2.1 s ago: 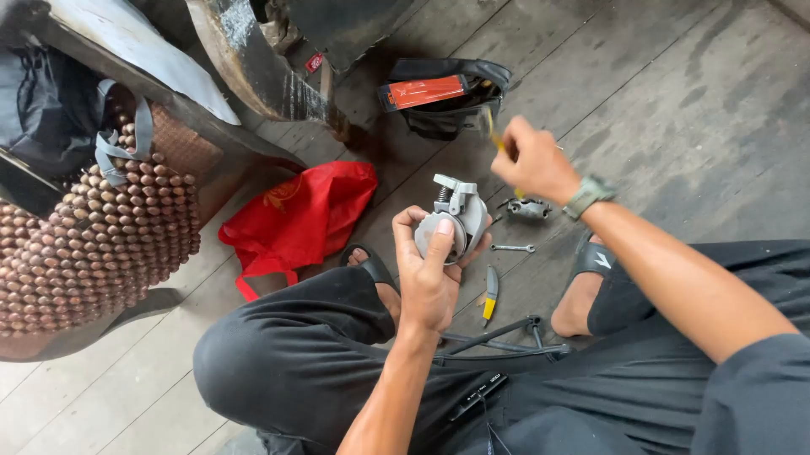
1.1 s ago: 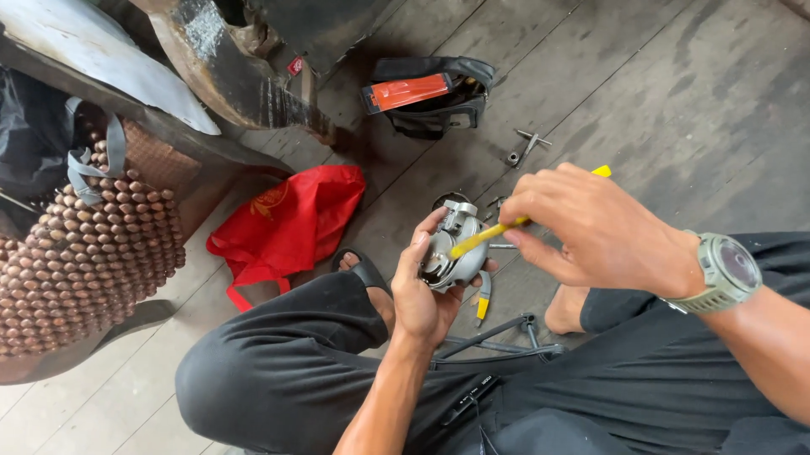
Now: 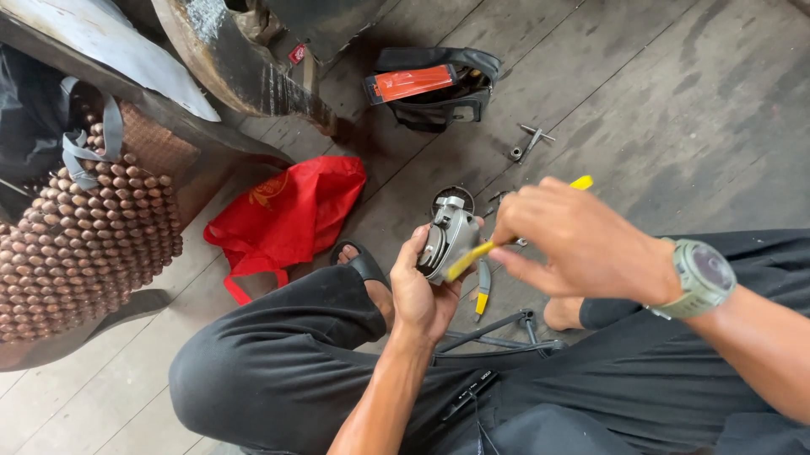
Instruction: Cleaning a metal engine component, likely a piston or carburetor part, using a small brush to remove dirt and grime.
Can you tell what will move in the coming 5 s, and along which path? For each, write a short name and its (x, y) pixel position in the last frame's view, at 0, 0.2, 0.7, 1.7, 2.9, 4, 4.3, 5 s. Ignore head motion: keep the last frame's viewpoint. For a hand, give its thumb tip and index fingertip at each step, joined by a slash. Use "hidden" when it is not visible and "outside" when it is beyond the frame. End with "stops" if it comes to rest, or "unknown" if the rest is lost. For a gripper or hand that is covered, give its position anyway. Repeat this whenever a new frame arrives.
yellow-handled wire brush: (494, 244) (507, 212) (508, 213) (487, 254) (489, 256) (507, 218) (494, 243) (489, 257)
left hand: (424, 226)/(457, 217) (426, 228)/(449, 220) (426, 229)/(448, 221) (426, 229)/(462, 218) (427, 230)/(440, 210) (425, 222)/(449, 221) (424, 221)/(451, 222) (422, 221)/(457, 215)
right hand: (491, 257)/(509, 248) (504, 224)/(520, 214) (504, 227)/(523, 217) (486, 268)/(501, 256) (486, 269)/(502, 259) (504, 227)/(521, 217) (491, 255)/(505, 246) (488, 265)/(507, 258)

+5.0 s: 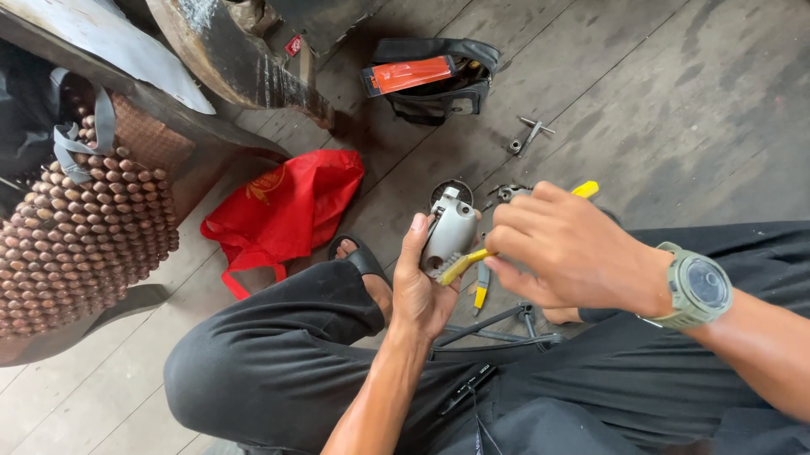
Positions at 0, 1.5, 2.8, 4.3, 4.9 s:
yellow-handled wire brush: (487, 252) (489, 235) (501, 241) (514, 229) (510, 232)
right hand: (487, 259)/(506, 252) (493, 238)/(495, 234) (492, 256)/(503, 257) (494, 242)/(509, 246) (494, 248)/(506, 248)

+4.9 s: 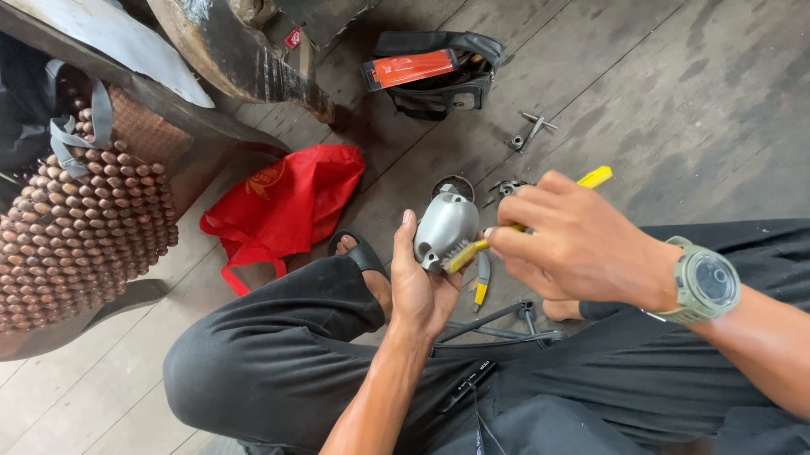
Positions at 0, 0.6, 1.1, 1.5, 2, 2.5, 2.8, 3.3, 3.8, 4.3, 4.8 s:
yellow-handled wire brush: (514, 229) (498, 228) (501, 220) (504, 215) (506, 211) (498, 226) (494, 234) (505, 217) (501, 225) (498, 233) (509, 216)
left hand: (409, 212)/(457, 211) (408, 212)/(450, 212) (408, 213)/(454, 209) (403, 211)/(452, 207) (421, 216)/(450, 207) (410, 215)/(444, 211) (411, 213)/(441, 210) (415, 215)/(440, 214) (418, 218)/(431, 217) (420, 220)/(442, 208) (423, 223)/(444, 210)
right hand: (497, 245)/(510, 245) (499, 231)/(511, 230) (503, 219)/(515, 222) (508, 219)/(519, 216) (510, 214)/(520, 210) (503, 232)/(510, 225) (500, 238)/(507, 235) (510, 224)/(516, 219) (505, 231)/(511, 226) (507, 238)/(509, 235) (516, 220)/(521, 217)

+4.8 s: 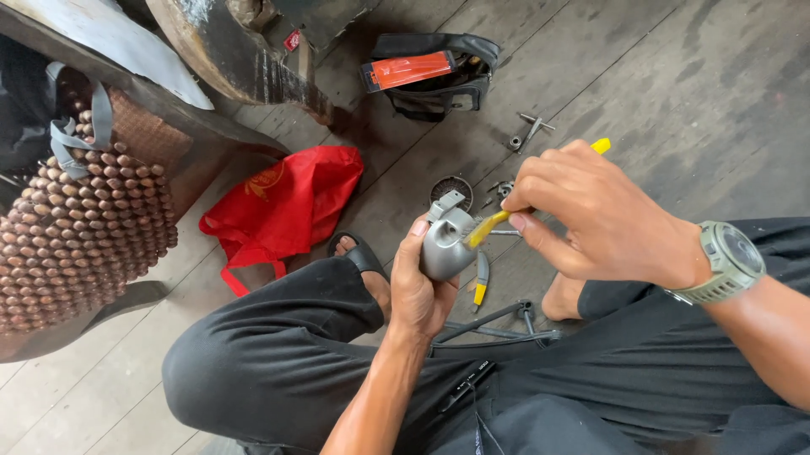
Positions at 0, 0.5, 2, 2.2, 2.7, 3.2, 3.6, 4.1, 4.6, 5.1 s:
gray metal engine part: (447, 239) (448, 237) (463, 244) stops
yellow-handled wire brush: (506, 215) (502, 222) (509, 205) (508, 213) (517, 197) (507, 212) (511, 206) (514, 205) (509, 211) (516, 203)
left hand: (421, 223)/(442, 209) (424, 220)/(444, 206) (443, 229)/(464, 208) stops
right hand: (513, 219)/(519, 216) (512, 225)/(513, 220) (523, 203)/(515, 200) (520, 212)/(511, 207) (533, 196)/(523, 193) (519, 214)/(513, 208) (522, 207)/(519, 203) (525, 207)/(524, 204) (523, 211)/(517, 207) (530, 202)/(528, 202)

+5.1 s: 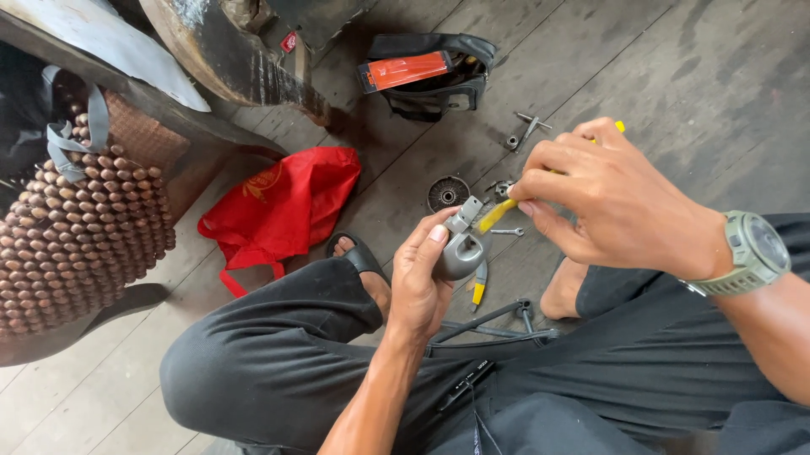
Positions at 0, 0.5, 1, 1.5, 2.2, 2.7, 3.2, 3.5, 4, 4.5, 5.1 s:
yellow-handled wire brush: (511, 202) (504, 215) (510, 207) (530, 181) (521, 193) (512, 204) (515, 199) (513, 204) (517, 196) stops
right hand: (526, 201)/(523, 202) (517, 216)/(512, 212) (522, 209)/(521, 205) (536, 183)/(534, 179) (525, 198)/(524, 193) (519, 207)/(516, 207) (523, 202)/(519, 201) (519, 207)/(518, 207) (525, 200)/(519, 198) (520, 205)/(517, 203) (519, 204)/(518, 197)

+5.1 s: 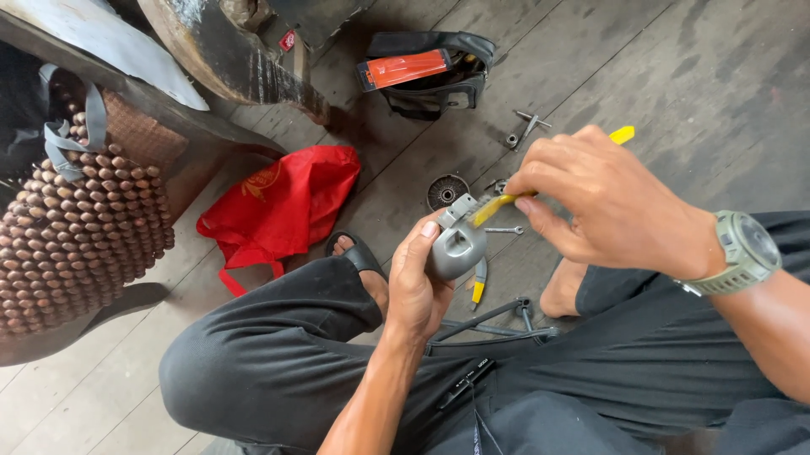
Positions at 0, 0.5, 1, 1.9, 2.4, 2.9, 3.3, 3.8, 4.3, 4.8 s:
yellow-handled wire brush: (511, 196) (501, 207) (511, 200) (519, 195) (521, 204) (508, 217) (504, 214) (512, 204) (506, 210) (505, 214)
right hand: (519, 203)/(518, 196) (512, 211)/(512, 209) (524, 203)/(521, 200) (532, 193)/(533, 197) (517, 217)/(514, 215) (514, 224)/(517, 226) (517, 219)/(520, 221) (520, 209)/(526, 210) (517, 215)/(522, 215) (513, 220)/(518, 220)

